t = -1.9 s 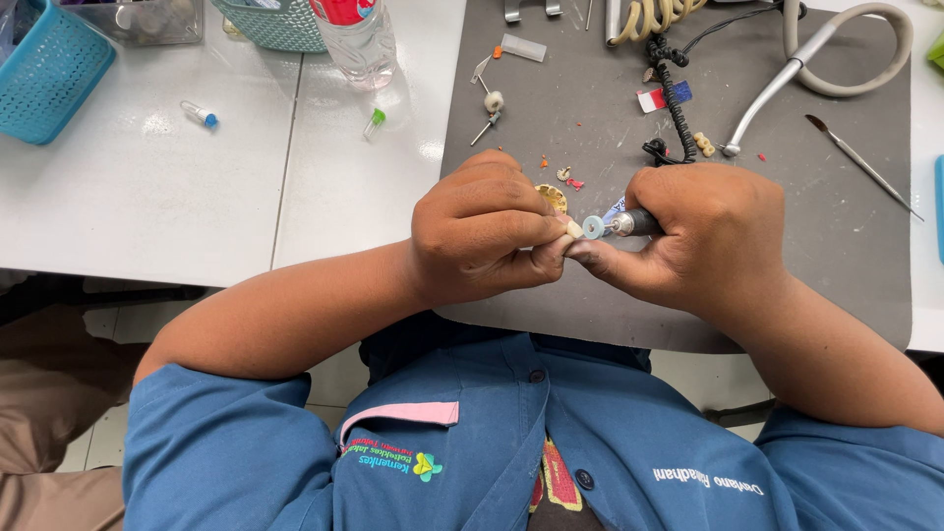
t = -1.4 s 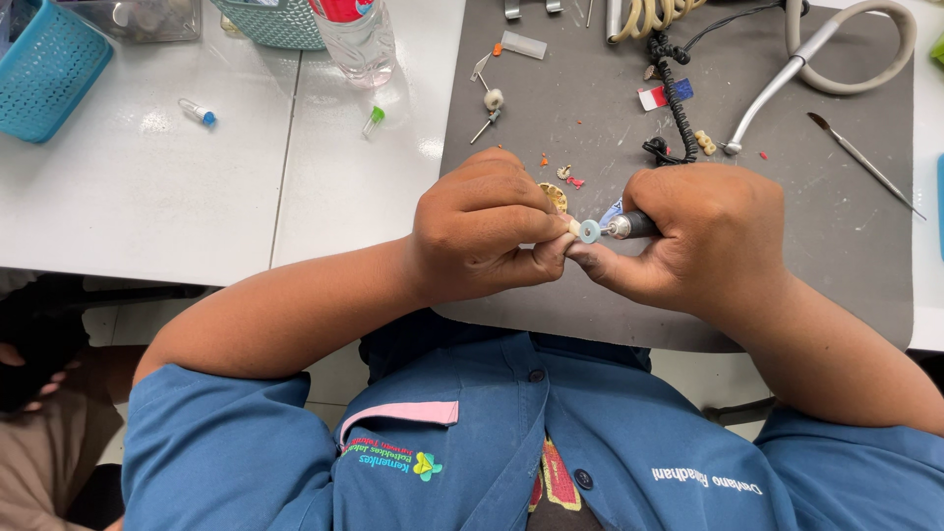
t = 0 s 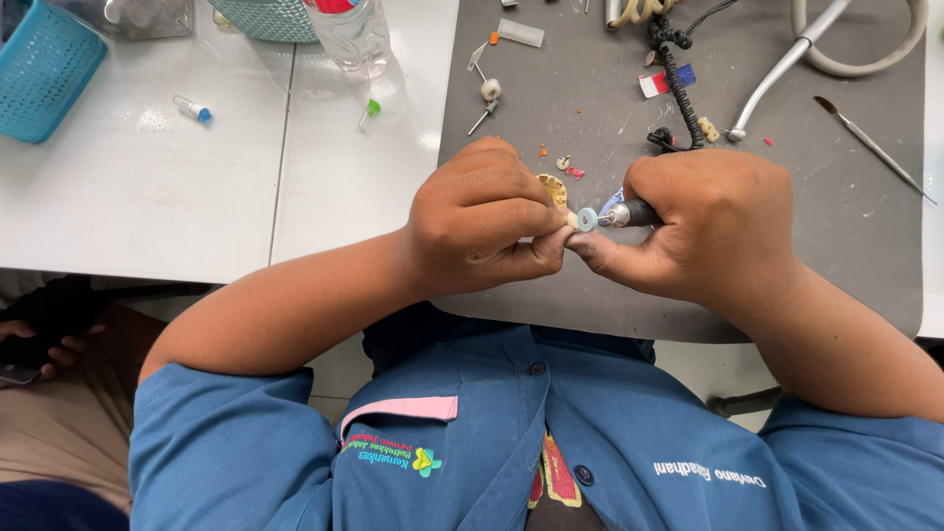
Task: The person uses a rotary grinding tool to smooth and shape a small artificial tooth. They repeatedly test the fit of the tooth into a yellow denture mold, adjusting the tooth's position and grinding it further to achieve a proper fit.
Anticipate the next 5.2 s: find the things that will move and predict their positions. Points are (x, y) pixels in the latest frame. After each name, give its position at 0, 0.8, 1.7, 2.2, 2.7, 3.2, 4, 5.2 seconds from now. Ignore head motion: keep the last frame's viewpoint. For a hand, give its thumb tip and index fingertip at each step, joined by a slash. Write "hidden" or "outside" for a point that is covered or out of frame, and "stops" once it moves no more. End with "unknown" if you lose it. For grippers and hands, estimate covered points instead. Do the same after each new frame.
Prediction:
black rotary grinding tool: (637, 214) (644, 212) (644, 216) (676, 208) (677, 203) (658, 204) (644, 210) (610, 130)
small white artificial tooth: (571, 218) (573, 218) (573, 219) (567, 186) (586, 211) (585, 215) (583, 221) (561, 183)
left hand: (566, 224)/(556, 224) (569, 225)/(555, 225) (570, 229)/(556, 228) (549, 196)/(559, 194) (567, 220)/(576, 220) (565, 221)/(572, 228) (565, 227)/(567, 234) (553, 195)/(545, 184)
right hand: (572, 242)/(656, 220) (574, 237)/(658, 220) (574, 239)/(656, 222) (582, 224)/(661, 208) (576, 233)/(656, 202) (567, 233)/(651, 205) (565, 243)/(644, 208) (607, 142)/(624, 118)

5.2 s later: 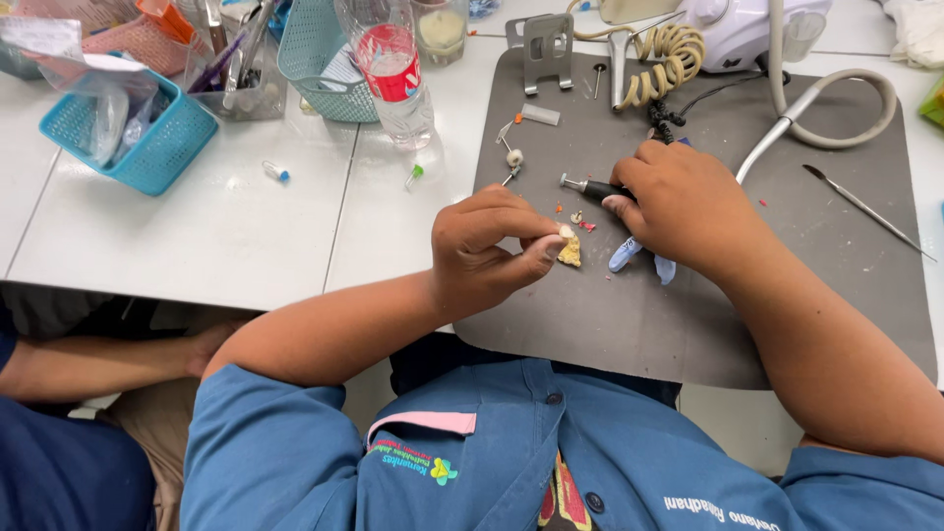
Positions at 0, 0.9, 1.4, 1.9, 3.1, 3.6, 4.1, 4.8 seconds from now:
small white artificial tooth: (566, 232) (567, 213) (599, 187) hidden (566, 230) hidden hidden (585, 253)
yellow denture mold: (569, 252) (569, 252) (543, 245) (547, 221) (558, 227) (560, 227) (569, 239) (566, 245)
left hand: (561, 241)/(553, 232) (562, 221)/(554, 226) (556, 253)/(548, 217) (563, 235)/(556, 214) (567, 242)/(566, 209) (564, 254)/(570, 198) (575, 267)/(582, 233) (573, 276)/(565, 232)
right hand: (614, 204)/(626, 185) (581, 214)/(581, 203) (604, 185)/(610, 181) (577, 224)/(588, 215) (592, 242)/(593, 218) (606, 240)/(609, 226) (602, 260)/(611, 238) (599, 267)/(618, 246)

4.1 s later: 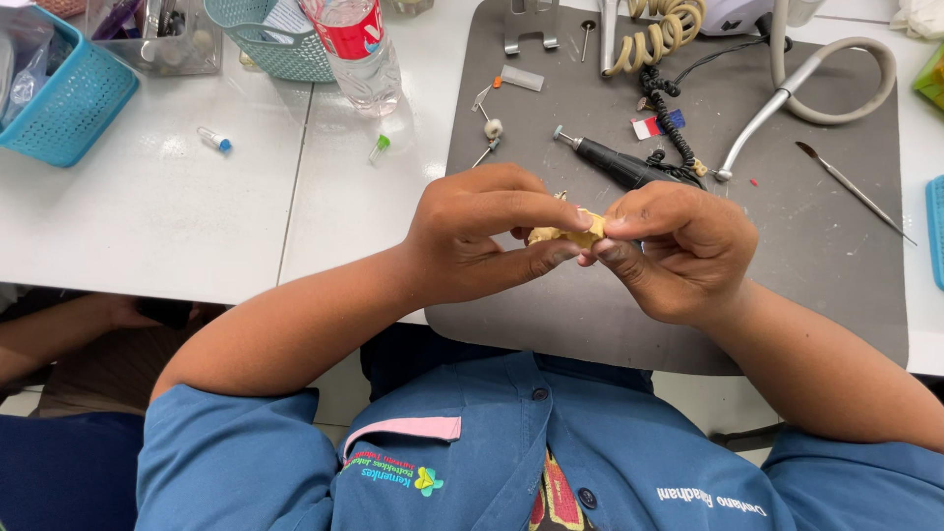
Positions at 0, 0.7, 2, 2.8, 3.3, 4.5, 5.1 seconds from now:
small white artificial tooth: hidden (582, 242) (569, 233) (570, 242) hidden (582, 287) (583, 289)
yellow denture mold: (569, 230) (568, 236) (563, 221) (549, 239) (551, 256) (557, 291) (559, 292)
left hand: (572, 258)/(583, 222) (570, 268)/(563, 219) (565, 248)/(577, 197) (566, 257)/(572, 218) (572, 272)/(562, 251) (579, 315)/(551, 264) (579, 316)/(554, 269)
right hand: (600, 249)/(611, 225) (596, 256)/(618, 235) (592, 230)/(611, 220) (586, 272)/(610, 255) (588, 281)/(621, 266) (606, 318)/(646, 292) (604, 320)/(646, 293)

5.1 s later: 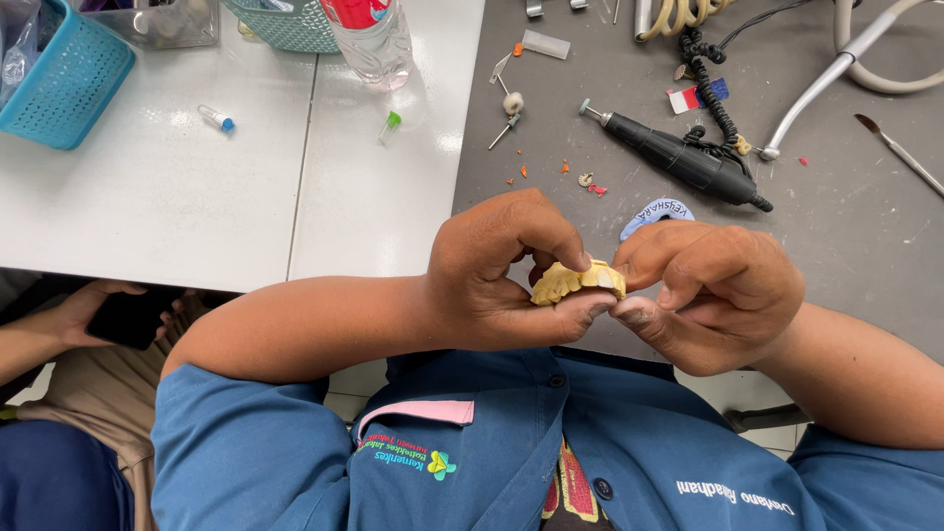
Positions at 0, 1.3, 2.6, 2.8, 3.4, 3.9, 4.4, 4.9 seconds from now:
yellow denture mold: (578, 282) (587, 264) (262, 147) (254, 144) (253, 146) (254, 140) (254, 144) (243, 144)
left hand: (600, 309)/(573, 261) (590, 285)/(584, 244) (255, 144)/(241, 99) (248, 144)/(236, 102) (236, 139)/(230, 104) (243, 141)/(230, 108) (267, 152)/(229, 111) (266, 144)/(234, 114)
right hand: (627, 313)/(675, 286) (620, 291)/(668, 280) (595, 217)/(615, 174) (596, 217)/(616, 175) (594, 223)/(609, 182) (599, 219)/(606, 181) (596, 203)/(601, 168) (586, 212)/(592, 176)

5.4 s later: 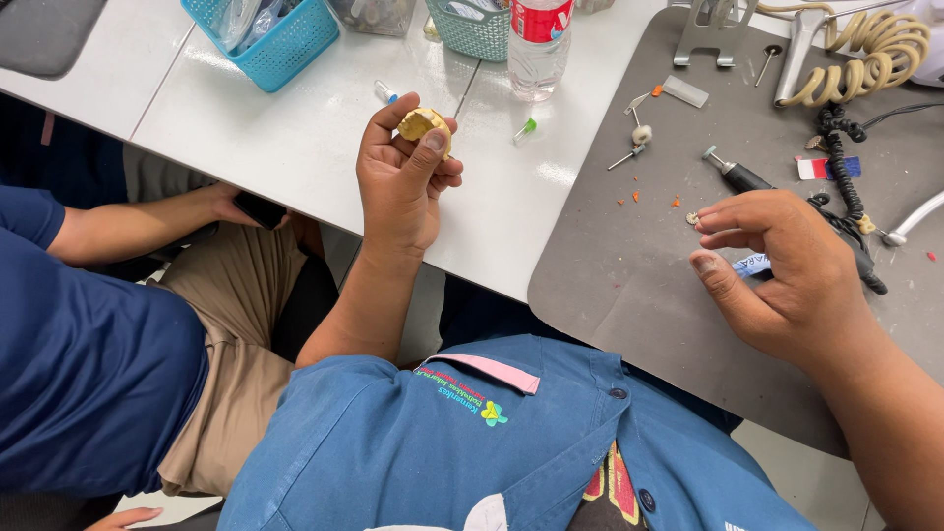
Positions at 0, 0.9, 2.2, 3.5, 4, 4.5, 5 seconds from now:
black rotary grinding tool: (751, 181) (751, 181) (805, 155) (757, 210) (761, 217) (791, 235) (828, 234)
small white artificial tooth: hidden (783, 259) hidden (721, 196) (703, 142) (726, 176) (753, 215)
yellow denture mold: (423, 125) (752, 258) (717, 223) stops
left hand: (437, 131)/(417, 101) (771, 292)/(754, 236) (690, 214)/(685, 207) (718, 210)/(710, 187) (702, 149)/(694, 144) (719, 225)/(724, 209) (737, 223)/(757, 202)
right hand: (699, 254)/(715, 219) (788, 295)/(829, 259) (805, 179)/(827, 166) (717, 212)/(754, 222) (718, 219)/(734, 193) (727, 228)/(740, 214) (753, 224)/(760, 215)

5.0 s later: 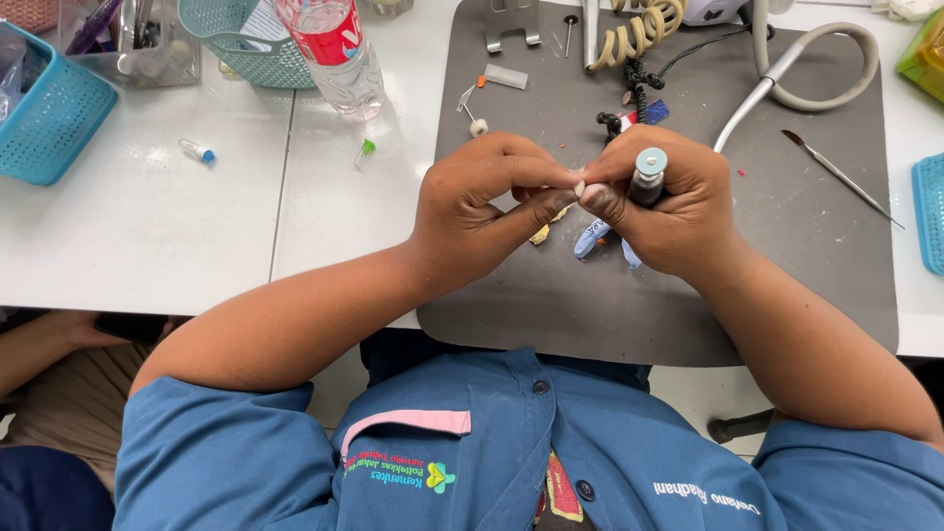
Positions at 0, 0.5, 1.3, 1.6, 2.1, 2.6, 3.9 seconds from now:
black rotary grinding tool: (646, 186) (643, 194) (651, 235) (645, 241) (642, 259) (644, 252) (637, 248)
small white artificial tooth: (580, 187) (580, 195) (596, 253) (595, 261) (596, 284) (597, 276) (596, 271)
left hand: (567, 199)/(576, 177) (567, 204)/(573, 199) (577, 255)/(590, 256) (581, 262)/(591, 266) (586, 293)/(580, 283) (589, 286)/(583, 279) (585, 280)/(583, 274)
right hand: (583, 194)/(588, 184) (587, 208)/(600, 190) (581, 282)/(648, 232) (581, 283)/(643, 234) (575, 289)/(643, 248) (577, 281)/(638, 237) (575, 278)/(638, 238)

